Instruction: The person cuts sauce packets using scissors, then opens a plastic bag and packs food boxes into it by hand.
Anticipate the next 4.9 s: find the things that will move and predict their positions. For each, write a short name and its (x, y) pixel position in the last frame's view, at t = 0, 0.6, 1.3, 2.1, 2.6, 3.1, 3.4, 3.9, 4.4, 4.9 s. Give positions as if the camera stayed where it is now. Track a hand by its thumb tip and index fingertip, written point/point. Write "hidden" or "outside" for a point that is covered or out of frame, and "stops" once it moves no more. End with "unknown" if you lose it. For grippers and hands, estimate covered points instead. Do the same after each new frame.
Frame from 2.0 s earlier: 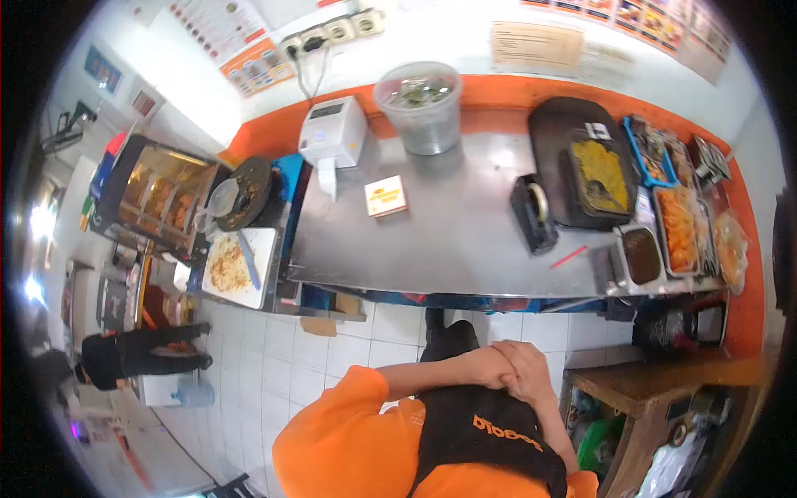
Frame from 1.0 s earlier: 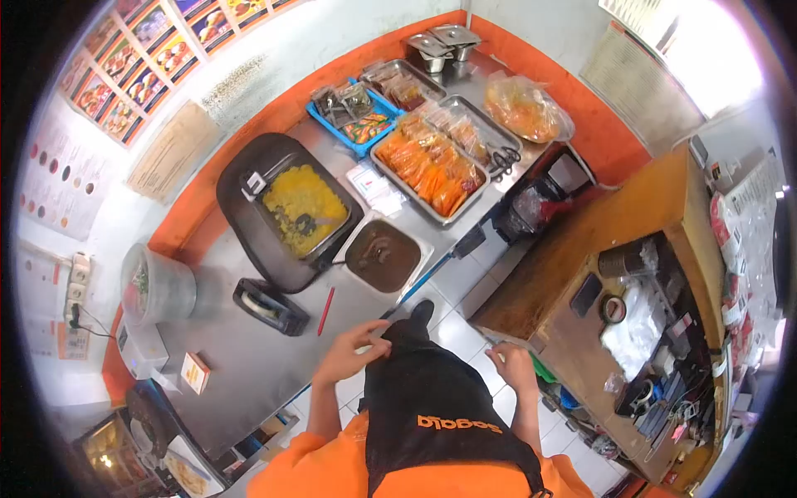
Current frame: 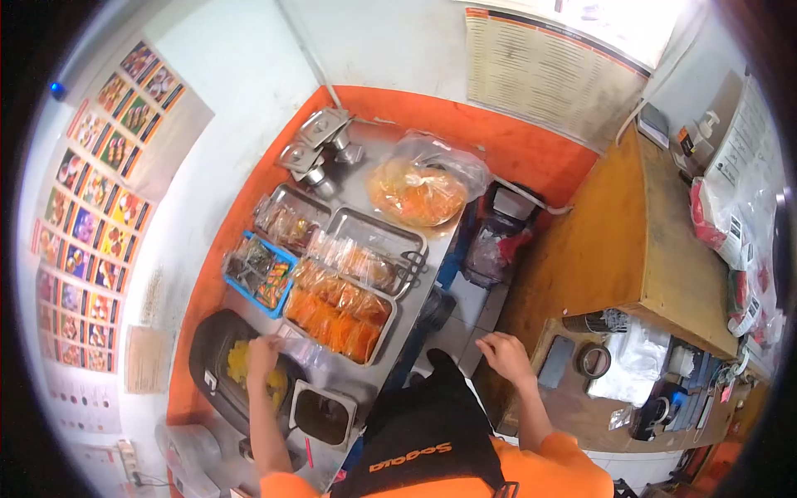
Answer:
black-handled scissors: (408, 265) (408, 265) (408, 265) (408, 265) (408, 265) (408, 265) (408, 265) (403, 264) (397, 267) (352, 343)
strip of dark sauce packets: hidden hidden hidden (415, 154) (399, 131) (283, 223) (286, 289) (249, 334) (231, 337) (228, 345)
small clear plastic bag: (286, 341) (273, 342) (245, 397) (258, 489) (264, 370) hidden hidden hidden hidden hidden
left hand: (282, 343)/(279, 342) (281, 349)/(269, 343) (246, 387)/(244, 395) (250, 479)/(260, 484) (264, 365)/(258, 364) (288, 274)/(249, 243) (278, 301)/(276, 288) (236, 341)/(240, 324) (244, 347)/(208, 324) (236, 353)/(208, 327)
right hand: (480, 344)/(484, 343) (366, 323)/(364, 317) (434, 160)/(437, 157) (418, 146)/(417, 140) (399, 106)/(398, 108) (271, 183)/(271, 197) (276, 229)/(278, 228) (402, 270)/(406, 252) (389, 293)/(383, 273) (359, 358)/(353, 347)

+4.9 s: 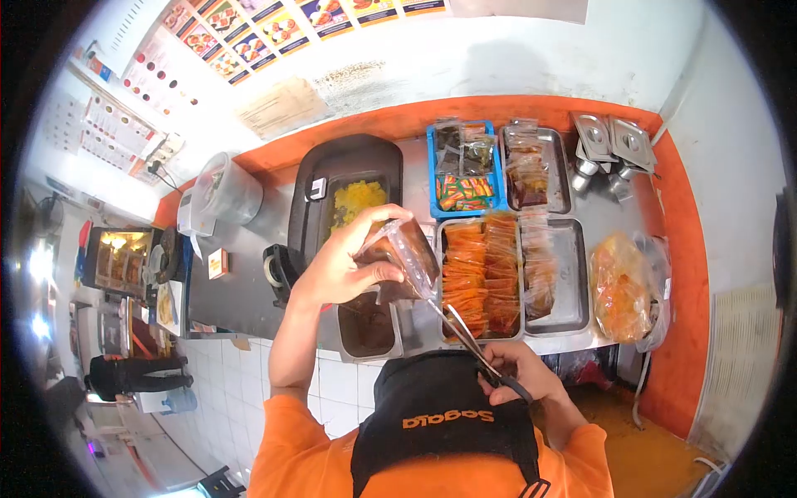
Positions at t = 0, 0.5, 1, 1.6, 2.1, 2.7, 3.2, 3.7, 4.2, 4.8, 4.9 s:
black-handled scissors: (483, 361) (483, 328) (407, 318) (397, 312) (394, 309) (388, 310) (392, 313) (387, 301) (387, 294) (392, 288) (393, 287)
strip of dark sauce packets: (405, 258) (390, 202) (372, 244) (373, 251) (383, 269) (387, 269) (389, 277) (393, 280) (397, 281) (408, 283) (411, 283)
left hand: (403, 274)/(404, 212) (365, 206)/(369, 195) (337, 236)/(346, 229) (351, 253)/(346, 241) (359, 254)/(362, 236) (356, 261)/(363, 241) (361, 269)/(367, 248) (370, 275)/(376, 254) (375, 282)/(384, 259) (383, 287)/(395, 267) (385, 291)/(398, 271)
right hand: (485, 403)/(486, 377) (480, 356)/(477, 346) (404, 321)/(406, 340) (395, 317)/(398, 338) (382, 318)/(387, 322) (376, 325)/(384, 324) (377, 328)/(389, 326) (377, 308)/(383, 318) (378, 301)/(392, 316) (383, 301)/(394, 315) (385, 295)/(390, 310)

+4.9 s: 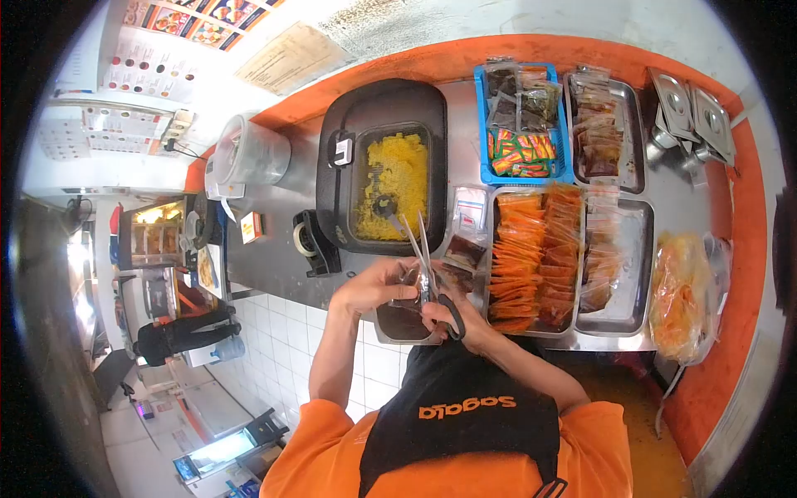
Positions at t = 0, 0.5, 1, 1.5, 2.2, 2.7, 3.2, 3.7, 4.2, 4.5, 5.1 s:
black-handled scissors: (432, 286) (497, 298) (546, 292) (576, 316) (558, 310) (523, 339) (503, 338) (493, 339) (485, 350) (483, 341) (586, 344)
strip of dark sauce packets: (456, 264) (459, 277) (459, 277) (465, 284) (448, 253) (430, 275) (417, 291) (410, 322) (417, 323) (426, 319) (500, 311)
single dark sauce packet: hidden (328, 262) (302, 271) stops
left hand: (421, 296)/(439, 264) (316, 262)/(314, 248) (251, 277)/(247, 278) (466, 280)/(458, 254) (436, 242)/(429, 212) (419, 303)/(439, 257) (407, 327)/(430, 278) (414, 347)/(449, 298) (420, 360)/(467, 307) (426, 356)/(475, 306) (503, 343)/(561, 301)
right hand: (421, 302)/(428, 312) (494, 298)/(479, 305) (549, 291)/(531, 297) (565, 321)/(561, 317) (534, 334)/(552, 312) (511, 385)/(531, 337) (486, 379)/(518, 341) (477, 382)/(502, 340) (465, 398)/(485, 344) (462, 387)/(472, 330) (552, 379)/(566, 319)

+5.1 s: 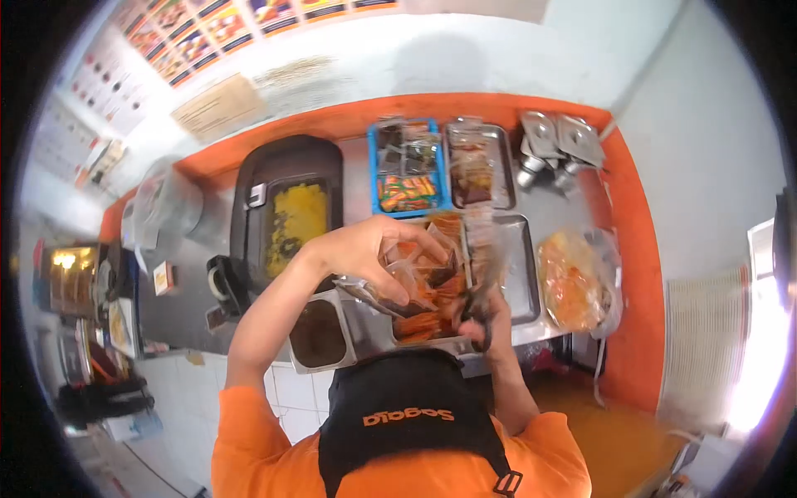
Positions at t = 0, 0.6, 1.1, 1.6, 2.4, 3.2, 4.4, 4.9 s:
black-handled scissors: (479, 303) (561, 289) (538, 256) (507, 289) (443, 315) (424, 324) (405, 312) (531, 318)
strip of dark sauce packets: (398, 276) (439, 264) (463, 282) (390, 270) (367, 271) (357, 297) (371, 306) (497, 258)
left hand: (406, 301)/(444, 261) (460, 271)/(477, 211) (449, 302)/(445, 224) (389, 304)/(402, 255) (362, 320)/(383, 263) (360, 331)/(394, 274) (382, 334)/(424, 295) (503, 286)/(541, 232)
right hand: (459, 332)/(458, 293) (541, 282)/(554, 290) (485, 260)/(502, 260) (491, 325)/(504, 291) (446, 356)/(471, 313) (417, 362)/(430, 318) (396, 347)/(385, 278) (540, 361)/(505, 322)

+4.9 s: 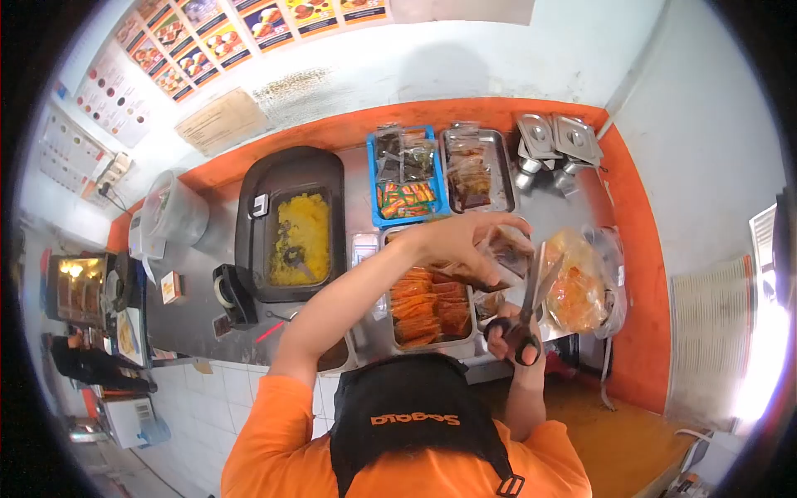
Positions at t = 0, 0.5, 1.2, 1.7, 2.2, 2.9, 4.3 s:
black-handled scissors: (526, 317) (534, 289) (478, 301) (448, 323) (426, 322) (413, 311) (576, 337)
strip of dark sauce packets: (488, 259) (473, 268) (381, 251) (390, 260) (385, 274) (407, 277) (521, 269)
left hand: (494, 286)/(532, 232) (506, 256)/(509, 224) (373, 280)/(383, 263) (378, 304)/(399, 251) (370, 317)/(399, 261) (389, 324)/(420, 275) (487, 224)/(494, 203)
right hand: (535, 360)/(501, 322) (489, 298)/(509, 280) (460, 327)/(478, 302) (441, 358)/(457, 320) (415, 356)/(434, 323) (405, 353)/(400, 315) (555, 342)/(567, 347)

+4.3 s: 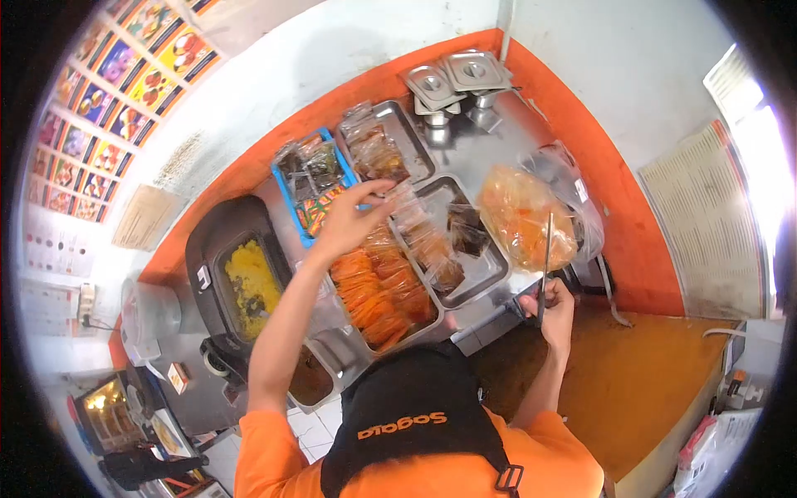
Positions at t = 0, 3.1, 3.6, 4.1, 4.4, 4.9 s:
black-handled scissors: (543, 284) (475, 264) stops
long strip of dark sauce packets: hidden hidden hidden hidden (558, 144) (270, 279)

